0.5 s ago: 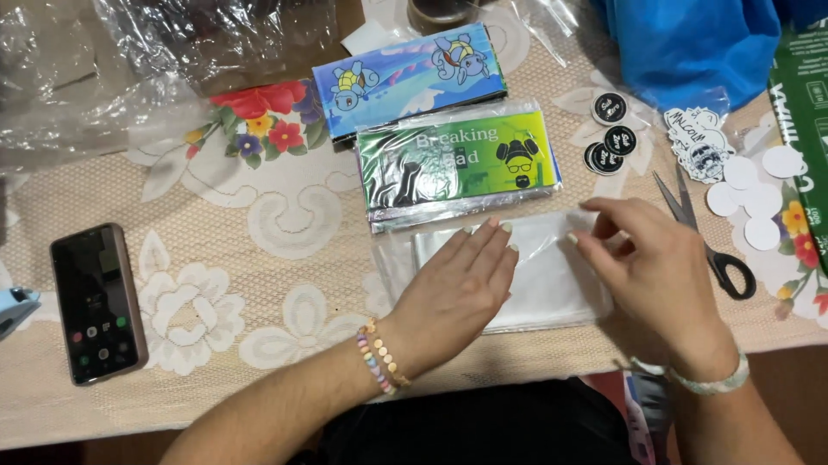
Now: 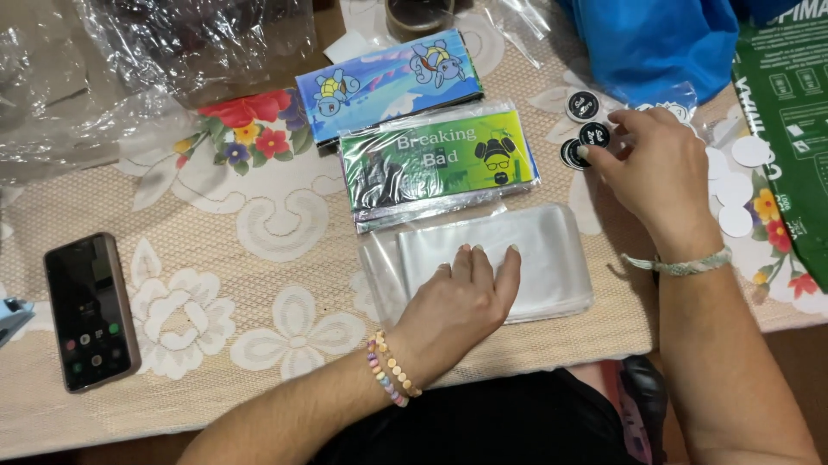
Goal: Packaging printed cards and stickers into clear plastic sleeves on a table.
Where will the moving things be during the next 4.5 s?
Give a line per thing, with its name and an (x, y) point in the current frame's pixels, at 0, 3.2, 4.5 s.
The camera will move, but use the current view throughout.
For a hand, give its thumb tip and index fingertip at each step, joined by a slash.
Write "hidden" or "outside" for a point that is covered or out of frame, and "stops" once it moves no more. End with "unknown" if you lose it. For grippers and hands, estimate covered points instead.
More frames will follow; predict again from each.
clear plastic sleeve: (474, 269) (484, 273) (314, 308)
left hand: (481, 278)/(506, 251) (518, 306)/(517, 304) (211, 319)/(212, 273)

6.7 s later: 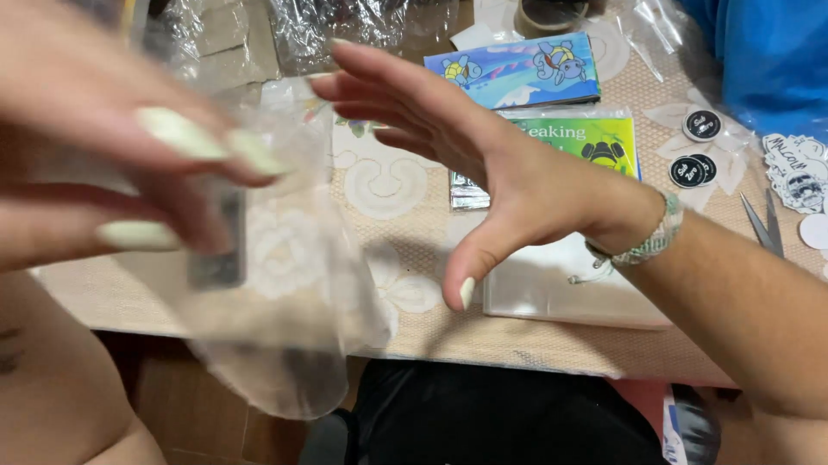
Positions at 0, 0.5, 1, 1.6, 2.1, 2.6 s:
blue cartoon turtle card: (515, 74) (515, 74) (515, 74) (515, 74) (507, 77) outside
clear plastic sleeve: (278, 278) (391, 211) (475, 208) (466, 186) (467, 179) (550, 154)
left hand: (97, 170)/(151, 95) (180, 149)/(191, 4) (362, 173)/(357, 162) (398, 163)/(393, 150) (392, 160)/(369, 129) (509, 135)/(483, 49)
right hand: (457, 303)/(349, 80) (576, 229)/(555, 233) (612, 203)/(605, 203) (517, 104)/(507, 41) (521, 99)/(528, 35) outside

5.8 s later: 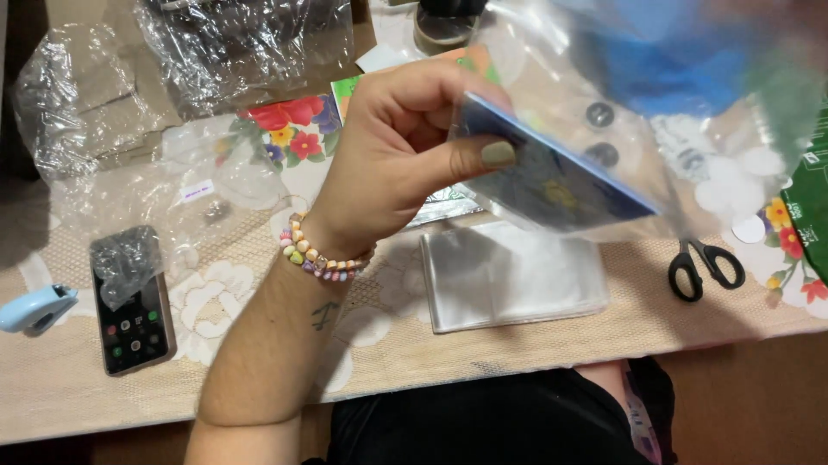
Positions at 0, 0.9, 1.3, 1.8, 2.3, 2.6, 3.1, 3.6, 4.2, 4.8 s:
blue cartoon turtle card: (550, 165) (518, 246) (538, 225) (509, 249) (509, 256) stops
clear plastic sleeve: (576, 149) (518, 253) (538, 229) (509, 251) (508, 258) stops
round black sticker: (600, 158) (600, 158) (600, 158) (600, 158) (600, 158) (596, 155) (582, 210) (567, 207) (562, 201) (561, 199)
crumpled clear plastic bag with white label: (142, 161) (239, 44) (248, 46) (250, 71) stops
left hand: (512, 154)/(504, 124) (389, 135)/(367, 70) (334, 83)/(297, 10) (493, 297)/(510, 266) (484, 255)/(520, 244) (484, 209)/(510, 202) (563, 234)/(563, 192) (549, 227)/(575, 204) (557, 220)/(570, 193) (560, 219)/(574, 193)

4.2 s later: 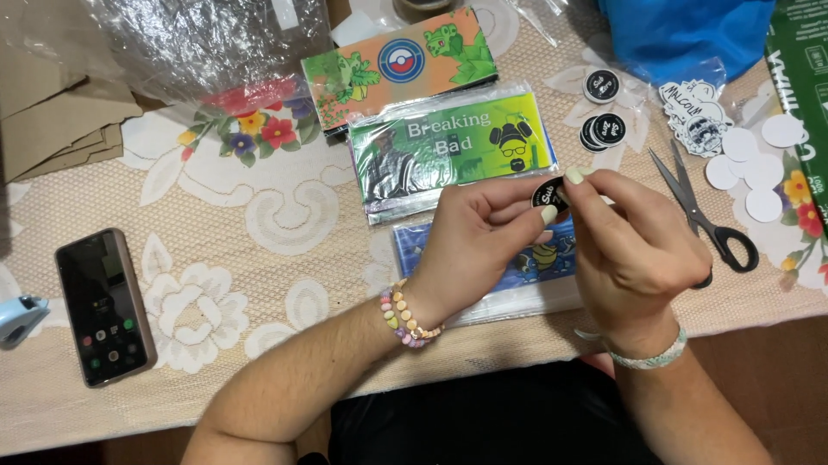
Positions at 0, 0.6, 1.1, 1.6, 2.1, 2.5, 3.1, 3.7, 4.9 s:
round black sticker: (551, 196) (550, 194) (537, 196) (651, 147) (621, 183) (605, 204) (591, 218) (591, 219) (558, 237)
round white sticker backing: hidden hidden (537, 181) (565, 205) (759, 168) (724, 172) stops
left hand: (548, 213)/(563, 181) (551, 212)/(567, 182) (529, 180)/(527, 184) (544, 196)/(552, 190) (474, 172)/(483, 162) (461, 315)/(478, 285) (488, 283)/(506, 269) (517, 280)/(529, 258) (522, 276)/(529, 257)
right hand: (583, 186)/(571, 181) (574, 189)/(570, 182) (568, 204)/(550, 206) (576, 229)/(654, 191) (771, 169)/(789, 158) (608, 244)/(633, 214) (590, 270)/(610, 233) (579, 274)/(608, 236) (575, 230)/(578, 246)

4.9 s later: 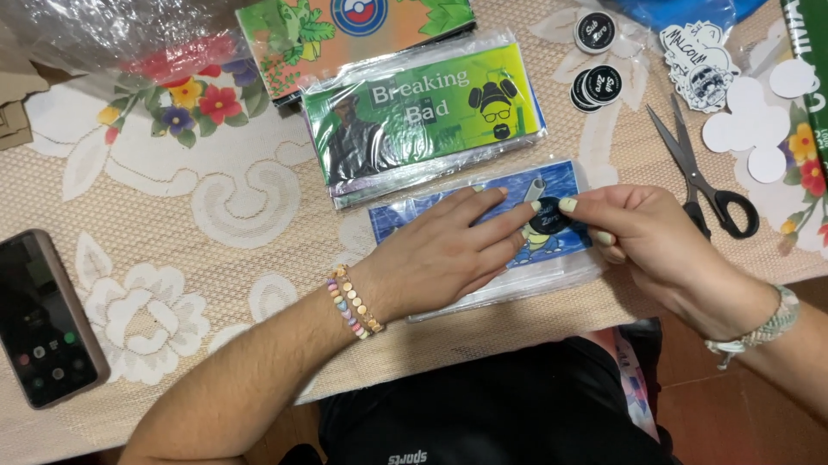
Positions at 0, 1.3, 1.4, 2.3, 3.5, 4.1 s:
blue cartoon turtle card: (479, 226) (479, 226) (479, 226) (487, 119) (323, 120) (344, 174)
clear plastic sleeve: (479, 229) (479, 229) (479, 229) (487, 119) (323, 120) (344, 174)
round black sticker: (549, 216) (547, 213) (546, 214) (583, 157) (434, 167) hidden
left hand: (510, 261)/(517, 238) (504, 260)/(516, 240) (505, 261)/(517, 240) (376, 190)/(383, 121) (383, 192)/(386, 182) (285, 166)/(285, 158)
right hand: (566, 204)/(569, 221) (561, 185)/(596, 191) (549, 193)/(582, 195) (630, 117)/(642, 88) (497, 146)/(501, 112) (462, 247)/(461, 219)

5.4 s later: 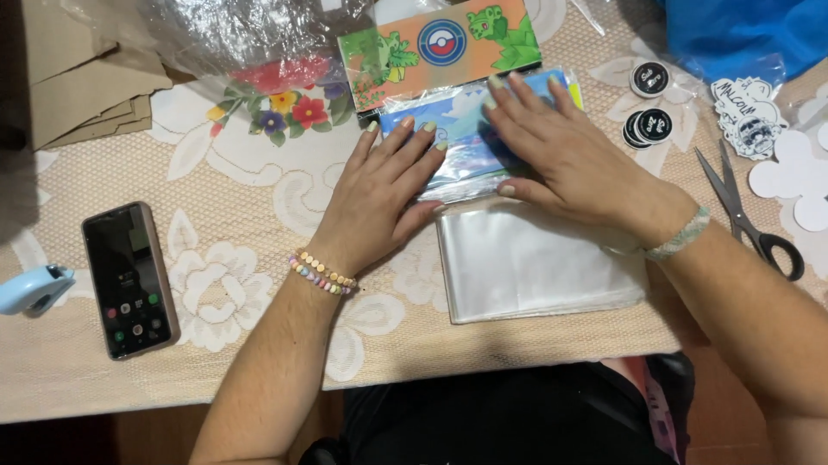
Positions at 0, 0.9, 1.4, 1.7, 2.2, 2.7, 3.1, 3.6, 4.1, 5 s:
clear plastic sleeve: (541, 258) (541, 258) (561, 260) (557, 254) (551, 258) (363, 256) (343, 288) (302, 272) (352, 244) (512, 154)
left hand: (445, 204)/(445, 153) (528, 320)/(516, 291) (588, 313)/(567, 285) (556, 288)/(551, 295) (554, 261)/(532, 233) (286, 275)/(293, 267) (259, 298)/(272, 289) (186, 295)/(200, 282) unknown
right hand: (500, 187)/(487, 108) (628, 311)/(606, 296) (650, 300)/(617, 287) (672, 293)/(624, 264) (632, 261)/(628, 240) (466, 310)/(449, 291) (425, 330)/(438, 296) (423, 325)/(435, 298) (424, 323)/(428, 292) (659, 31)/(675, 14)

